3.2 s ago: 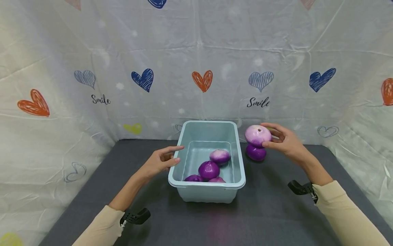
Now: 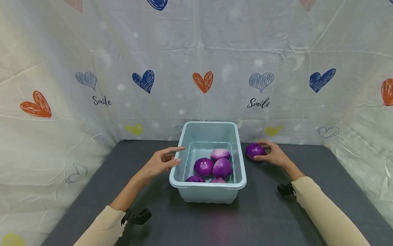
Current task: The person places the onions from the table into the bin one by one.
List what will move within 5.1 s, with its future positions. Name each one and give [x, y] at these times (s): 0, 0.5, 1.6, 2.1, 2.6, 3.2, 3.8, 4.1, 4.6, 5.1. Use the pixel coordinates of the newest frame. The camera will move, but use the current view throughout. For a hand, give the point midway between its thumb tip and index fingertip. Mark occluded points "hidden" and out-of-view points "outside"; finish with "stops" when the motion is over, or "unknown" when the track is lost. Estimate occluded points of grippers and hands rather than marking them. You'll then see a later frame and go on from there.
dark purple onion: [255, 152] [256, 152] [268, 146] [270, 143] [269, 138] [255, 131] [233, 133] [229, 134] [207, 169] [207, 169]
left hand: [171, 153] [171, 153] [172, 153] [172, 153] [172, 153] [172, 153] [172, 153] [171, 153] [171, 152] [151, 148]
right hand: [242, 149] [243, 149] [256, 144] [259, 142] [258, 136] [244, 130] [224, 132] [220, 132] [236, 134] [257, 148]

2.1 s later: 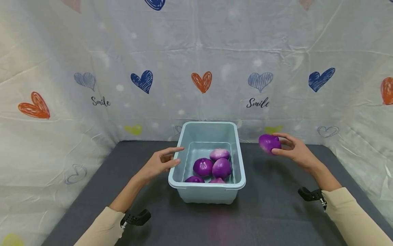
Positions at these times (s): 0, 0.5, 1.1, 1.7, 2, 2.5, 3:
dark purple onion: [269, 143] [268, 138] [254, 131] [232, 133] [228, 134] [206, 169] [206, 169]
left hand: [171, 153] [171, 153] [171, 153] [171, 153] [170, 153] [170, 152] [150, 148]
right hand: [258, 142] [257, 136] [244, 130] [223, 132] [219, 132] [235, 134] [256, 148]

